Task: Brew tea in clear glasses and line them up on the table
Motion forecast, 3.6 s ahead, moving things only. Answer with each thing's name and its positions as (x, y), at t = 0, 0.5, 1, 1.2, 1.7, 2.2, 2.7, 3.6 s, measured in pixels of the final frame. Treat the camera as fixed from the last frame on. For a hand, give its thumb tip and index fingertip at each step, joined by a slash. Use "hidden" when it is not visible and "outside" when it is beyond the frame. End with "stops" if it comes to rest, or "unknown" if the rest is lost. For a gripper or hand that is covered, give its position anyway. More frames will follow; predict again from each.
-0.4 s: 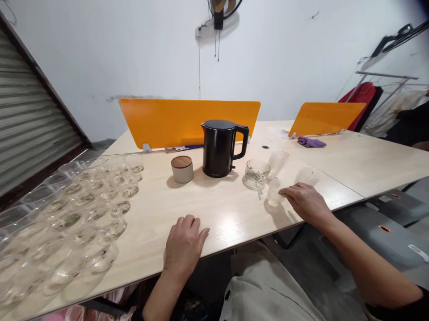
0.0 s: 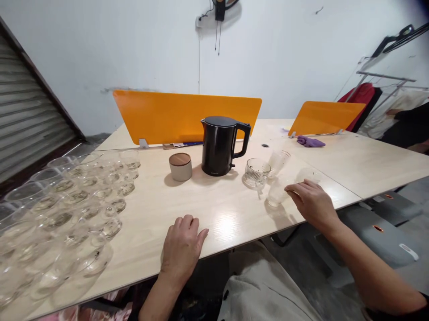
clear plastic cup: (278, 190) (229, 198) (186, 192) stops
beige ceramic tea canister: (180, 169) (180, 169) (180, 169) (180, 169) (180, 169) (177, 167) (189, 157) (193, 227)
round wooden lid: (180, 159) (180, 159) (180, 159) (180, 159) (180, 159) (177, 156) (189, 147) (192, 219)
left hand: (203, 228)/(199, 227) (198, 225)/(196, 222) (181, 221)/(183, 211) (182, 221)/(184, 211) (183, 221)/(184, 212) (184, 221)/(185, 210) (184, 221)/(186, 212) (204, 238)/(185, 206)
right hand: (287, 192)/(283, 189) (238, 193)/(233, 195) (190, 193)/(188, 197) (187, 194)/(186, 199) (189, 185)/(183, 176) (171, 161)/(179, 145) (182, 154)/(190, 139) (185, 237)/(187, 198)

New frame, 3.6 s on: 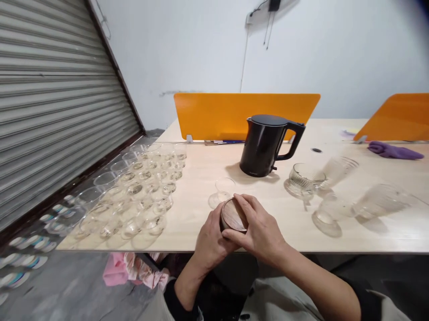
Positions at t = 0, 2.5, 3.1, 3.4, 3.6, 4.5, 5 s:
round wooden lid: (234, 215) (266, 208) stops
long gold spoon: hidden (267, 204) (250, 215) (252, 215) (251, 207) (252, 176) (241, 178)
right hand: (226, 229)/(231, 194) (309, 209)/(294, 206) (274, 209)/(260, 214) (269, 205)/(262, 207) (272, 197)/(267, 197) (273, 169)/(273, 170) (255, 179)/(248, 179)

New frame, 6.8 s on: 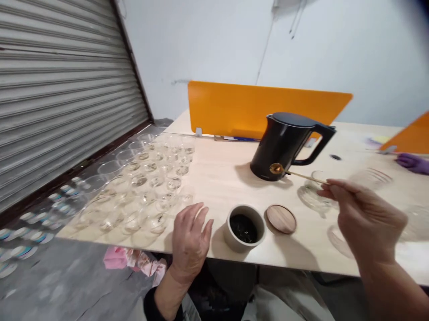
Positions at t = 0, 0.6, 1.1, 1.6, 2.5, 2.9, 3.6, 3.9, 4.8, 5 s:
clear plastic cup: (184, 204) (182, 206) (182, 206) (182, 198) (239, 175) (237, 178) (236, 182) (233, 184) stops
long gold spoon: (302, 176) (340, 193) hidden hidden hidden (346, 194) stops
left hand: (210, 220)/(211, 209) (216, 225)/(219, 216) (218, 226)/(220, 223) (221, 227)/(219, 227) (220, 228)/(221, 226) (220, 229)/(222, 223) (219, 233)/(226, 220) (219, 235)/(226, 221) (253, 264)/(231, 205) (251, 252)/(233, 207)
right hand: (332, 184)/(329, 178) (372, 196)/(371, 199) (245, 190)/(243, 177) (187, 193)/(195, 194) (250, 170)/(255, 173) (248, 176)/(252, 177) (248, 177)/(251, 179) (245, 178)/(249, 181) (270, 218)/(273, 198) (266, 224)/(267, 202)

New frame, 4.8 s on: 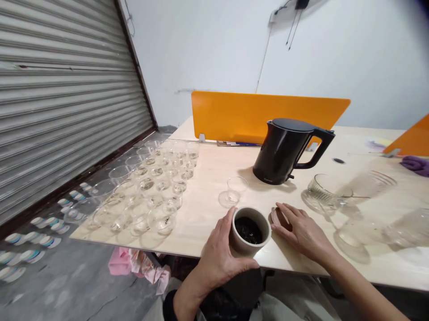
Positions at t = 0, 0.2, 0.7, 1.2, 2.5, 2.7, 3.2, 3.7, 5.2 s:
beige ceramic tea canister: (249, 232) (250, 230) (242, 231) (239, 232) (228, 165) (227, 165) (230, 166) (234, 166) (234, 166)
round wooden lid: (282, 218) (278, 221) (251, 225) (243, 226) (228, 154) (228, 155) (231, 155) (235, 156) (235, 156)
left hand: (258, 265)/(234, 207) (256, 254)/(237, 209) (256, 253)/(237, 209) (256, 249)/(238, 211) (255, 256)/(242, 215) (254, 256)/(242, 215) (252, 254)/(243, 218) (251, 251)/(244, 220) (246, 246)/(245, 222)
right hand: (273, 220)/(276, 201) (270, 227)/(270, 205) (244, 236)/(238, 202) (238, 240)/(230, 208) (221, 160)/(225, 151) (221, 162)/(223, 151) (223, 161)/(229, 151) (229, 185)/(232, 167) (313, 140)/(316, 148)

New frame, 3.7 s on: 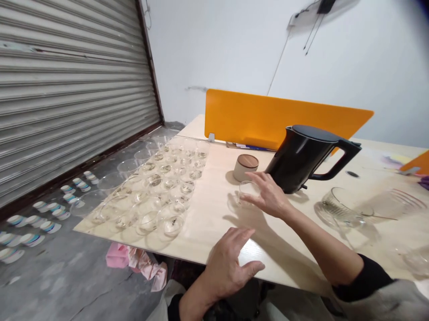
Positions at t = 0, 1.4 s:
right hand: (241, 192)/(245, 173) (337, 153)/(338, 161)

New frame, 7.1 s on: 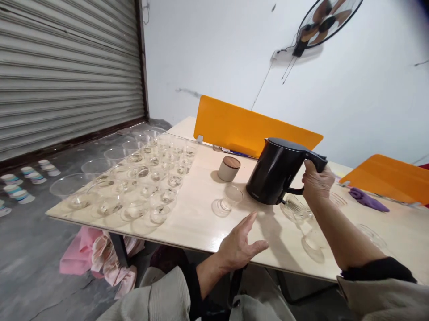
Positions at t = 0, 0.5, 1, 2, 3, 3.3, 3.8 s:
left hand: (269, 246)/(257, 211) (270, 251)/(261, 216) (269, 253)/(266, 224) (225, 214)/(221, 193) (214, 210)/(210, 197) stops

